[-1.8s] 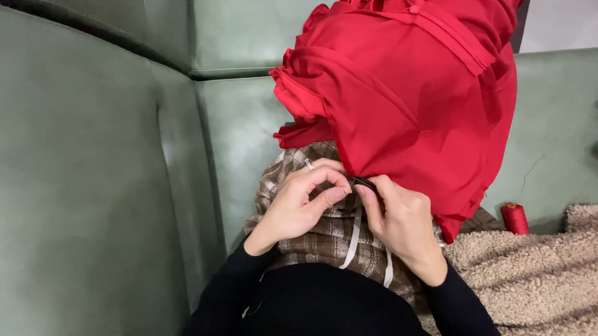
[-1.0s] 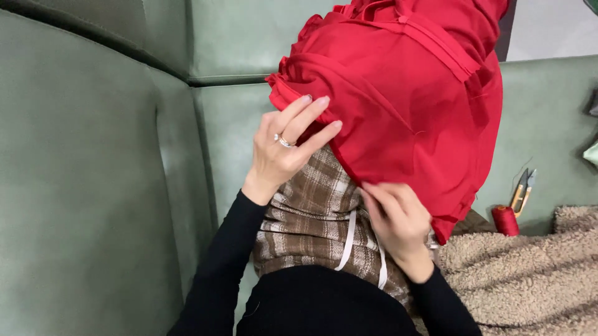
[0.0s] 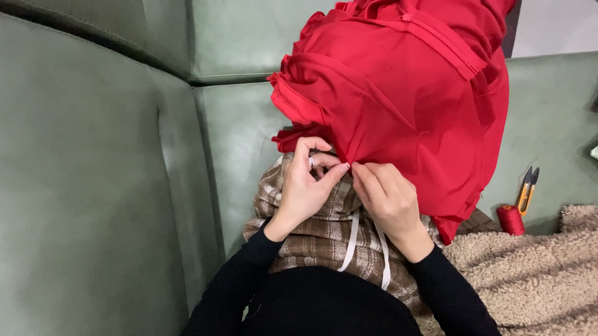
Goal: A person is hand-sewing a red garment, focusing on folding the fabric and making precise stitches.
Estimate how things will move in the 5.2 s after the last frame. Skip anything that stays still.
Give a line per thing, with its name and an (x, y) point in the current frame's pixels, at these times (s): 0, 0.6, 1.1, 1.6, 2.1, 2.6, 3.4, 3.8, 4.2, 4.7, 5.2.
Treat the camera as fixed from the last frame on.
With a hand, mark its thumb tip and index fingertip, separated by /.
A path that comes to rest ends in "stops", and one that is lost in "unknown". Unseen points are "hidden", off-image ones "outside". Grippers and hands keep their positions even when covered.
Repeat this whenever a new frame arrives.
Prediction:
red garment: (406, 107) (406, 108) (405, 105) (418, 108) (423, 100) (400, 100) (391, 103) (394, 104) (397, 102) (414, 102) (411, 107)
left hand: (346, 165)/(328, 149) (344, 165)/(328, 154) (361, 169)/(356, 157) (352, 174)/(347, 160) (355, 179)/(351, 152) (354, 184)/(352, 162) (351, 187)/(350, 166) (353, 187)/(352, 164) (354, 187)/(353, 164) (356, 186)/(345, 152) (366, 203)/(389, 181)
right hand: (356, 166)/(357, 165) (360, 172)/(358, 170) (361, 185)/(371, 184) outside outside (550, 163)/(554, 167) (379, 192)/(367, 181) (380, 191)/(373, 184) (391, 191)/(370, 182) outside (532, 172)/(529, 182)

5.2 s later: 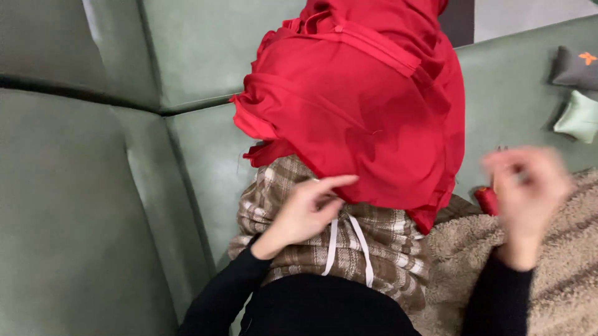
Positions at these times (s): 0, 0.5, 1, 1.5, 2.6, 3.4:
red garment: (360, 107) (368, 112) (374, 107) (379, 84) (367, 54) (367, 55)
left hand: (339, 203)/(356, 180) (386, 214)/(386, 171) (392, 212)/(404, 180) (358, 136)/(352, 74) (432, 138)/(439, 133) (434, 144)/(430, 145)
right hand: (494, 151)/(492, 162) (397, 216)/(400, 211) (404, 195)/(433, 183) (346, 169)/(385, 149) (461, 127)/(461, 118) (451, 126)/(444, 126)

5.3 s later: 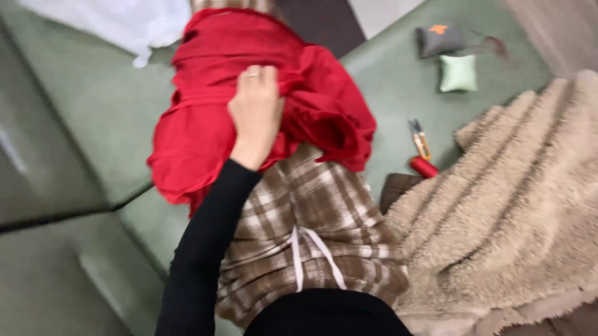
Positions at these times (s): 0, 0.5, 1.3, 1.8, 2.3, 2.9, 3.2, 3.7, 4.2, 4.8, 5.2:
red garment: (271, 103) (270, 110) (248, 118) (233, 112) (232, 117) (206, 112) (219, 117) (224, 117) (231, 116) (214, 118) (199, 122)
left hand: (275, 101)/(269, 81) (317, 152)/(318, 136) (299, 196)/(286, 150) (201, 196)/(186, 179) (185, 184)/(187, 179) (184, 187)/(182, 195) (147, 174)/(139, 191) (310, 167)/(301, 153) (101, 140)/(102, 165) (188, 100)/(153, 149) (79, 68)/(110, 139)

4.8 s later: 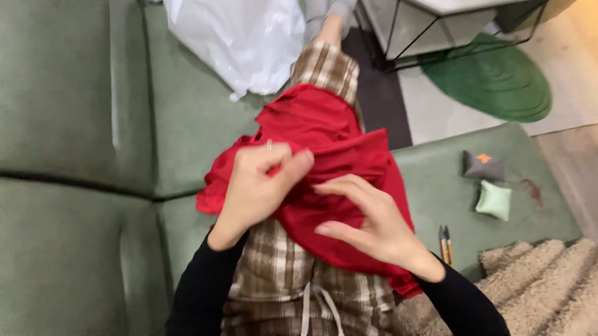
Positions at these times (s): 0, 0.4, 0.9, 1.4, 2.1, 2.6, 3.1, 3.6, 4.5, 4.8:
red garment: (322, 173) (304, 170) (310, 171) (314, 177) (325, 165) (313, 170) (318, 162) (315, 164) (306, 160) (312, 161)
left hand: (309, 154)/(269, 178) (256, 112)/(244, 161) (224, 96)/(207, 134) (223, 104)/(206, 140) (331, 168)/(332, 162) (363, 127)/(333, 151) (246, 77)/(230, 106) (199, 92)/(195, 110) (208, 105)/(194, 127) (219, 108)/(206, 131)
right hand: (317, 232)/(316, 191) (289, 202)/(300, 177) (302, 203)/(302, 213) (373, 231)/(366, 244) (379, 219)/(385, 234) (395, 204)/(400, 220) (432, 226)/(446, 249) (449, 243)/(459, 263) (323, 188)/(347, 193) (396, 222)/(401, 237)

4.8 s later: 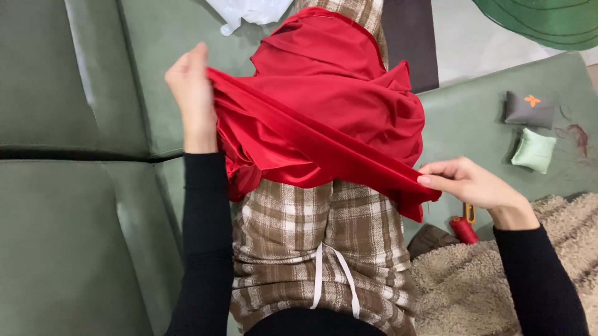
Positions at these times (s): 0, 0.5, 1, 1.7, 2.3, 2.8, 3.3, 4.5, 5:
left hand: (203, 46)/(190, 78) (418, 134)/(373, 157) (344, 105)/(327, 127) (331, 101)/(324, 119) (340, 132)/(349, 134) (343, 145)/(357, 142) (357, 145)/(370, 164) (275, 91)/(247, 133) (247, 85)/(222, 126)
right hand: (419, 180)/(424, 197) (414, 170)/(409, 183) (430, 186)/(445, 204) (450, 196)/(453, 215) (539, 210)/(510, 216) (556, 211)/(550, 237) (476, 176)/(475, 153) (486, 190)/(482, 194) (510, 168)/(506, 174)

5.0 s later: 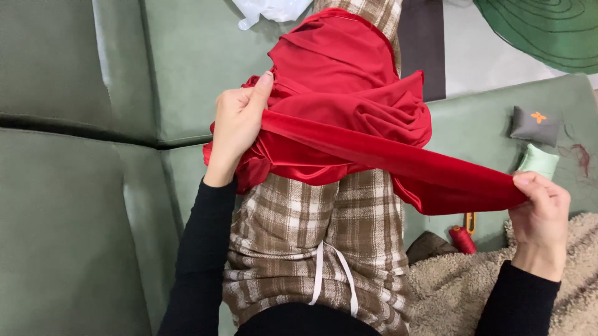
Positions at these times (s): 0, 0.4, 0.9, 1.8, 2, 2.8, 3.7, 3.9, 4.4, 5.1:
red garment: (332, 112) (330, 113) (325, 111) (305, 100) (306, 100) (328, 139) (330, 140) (332, 142) (315, 137) (314, 128)
left hand: (269, 77)/(242, 115) (269, 78)/(242, 114) (268, 80)/(246, 120) (306, 119)/(287, 171) (310, 121)/(288, 170) (271, 204)/(289, 203) (275, 196)/(267, 177) (285, 223)/(272, 204) (283, 215)/(255, 164) (235, 175)/(229, 159)
right hand: (516, 180)/(512, 186) (508, 178)/(505, 182) (471, 173)/(479, 151) (352, 161)/(344, 181) (356, 158)/(348, 180) (435, 287)/(440, 290) (381, 21)/(378, 16) (382, 24)/(382, 22) (383, 47)/(384, 42) (248, 184)/(244, 177)

